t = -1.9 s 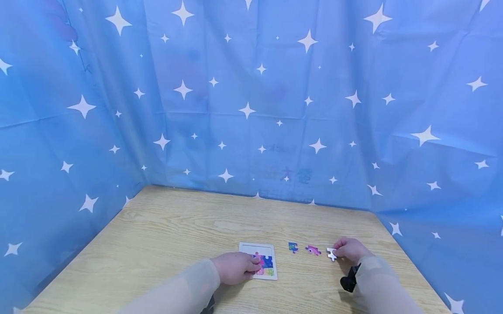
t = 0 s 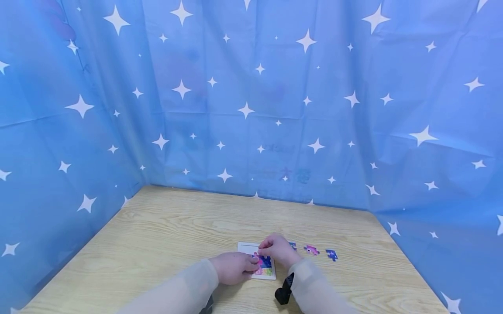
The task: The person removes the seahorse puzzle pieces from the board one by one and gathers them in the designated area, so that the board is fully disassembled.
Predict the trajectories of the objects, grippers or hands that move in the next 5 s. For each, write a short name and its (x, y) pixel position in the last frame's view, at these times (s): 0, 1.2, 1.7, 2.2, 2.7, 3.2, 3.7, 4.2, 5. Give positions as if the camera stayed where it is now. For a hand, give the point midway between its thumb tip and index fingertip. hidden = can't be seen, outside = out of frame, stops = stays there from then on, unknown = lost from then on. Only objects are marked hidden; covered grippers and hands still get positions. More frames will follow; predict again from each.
left hand: (262, 274) (253, 277) (249, 281) stops

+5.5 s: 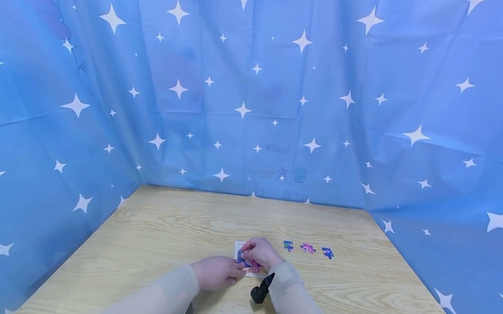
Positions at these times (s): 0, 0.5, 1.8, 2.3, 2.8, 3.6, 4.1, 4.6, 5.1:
blue edge puzzle piece: (241, 257) (242, 257) (242, 256) (246, 252) (263, 250) (290, 258) stops
right hand: (247, 255) (247, 255) (248, 252) (253, 248) (270, 247) (299, 256) (299, 260) (296, 256) (272, 252)

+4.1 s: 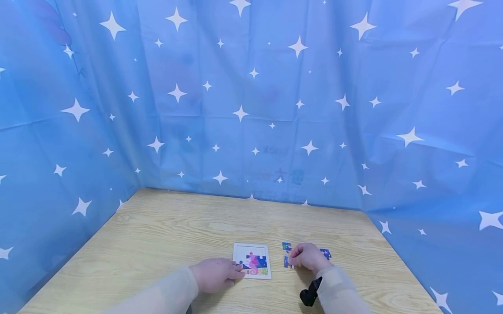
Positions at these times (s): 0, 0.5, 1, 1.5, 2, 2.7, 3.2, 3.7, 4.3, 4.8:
left hand: (245, 281) (245, 282) (246, 282) (246, 282) (246, 282) (249, 282) (246, 284) (254, 287) stops
right hand: (297, 261) (294, 257) (270, 253) (255, 256) stops

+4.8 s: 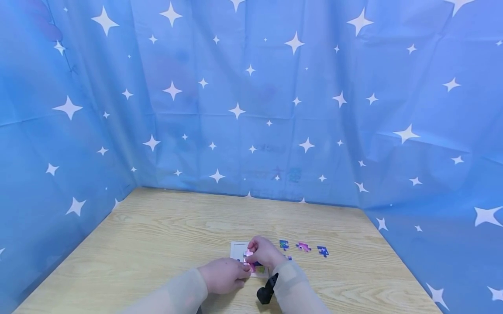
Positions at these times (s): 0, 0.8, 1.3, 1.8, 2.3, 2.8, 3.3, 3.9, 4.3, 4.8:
pink puzzle piece: (249, 256) (249, 256) (250, 257) (249, 257) (249, 257) (249, 257) (250, 257) (251, 256) (258, 254) (277, 254)
right hand: (253, 256) (253, 254) (254, 253) (254, 252) (254, 252) (254, 252) (254, 252) (256, 251) (263, 248) (283, 248)

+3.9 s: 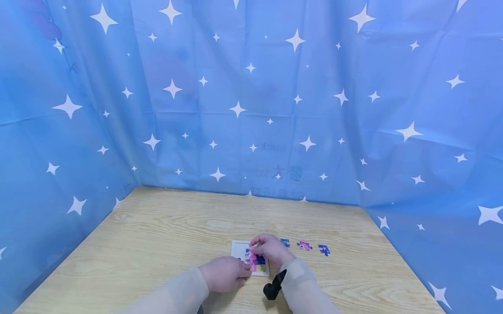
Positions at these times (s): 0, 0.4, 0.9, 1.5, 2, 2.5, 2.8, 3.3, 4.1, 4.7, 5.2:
pink puzzle piece: (251, 256) (259, 253) (278, 253) (299, 257) (305, 260) stops
right hand: (257, 250) (264, 247) (284, 247) (306, 251) (312, 255) (314, 258) (315, 257) (286, 247) (262, 257) stops

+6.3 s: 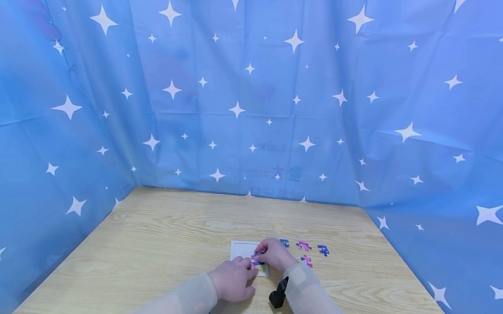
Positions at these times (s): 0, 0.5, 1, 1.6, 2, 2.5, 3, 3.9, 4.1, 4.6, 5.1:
blue puzzle piece with pink tab: (258, 259) (258, 259) (258, 259) (259, 259) (259, 259) (265, 255) (282, 255) (325, 264) stops
right hand: (261, 256) (262, 256) (262, 256) (262, 254) (263, 253) (269, 250) (286, 251) (330, 260) stops

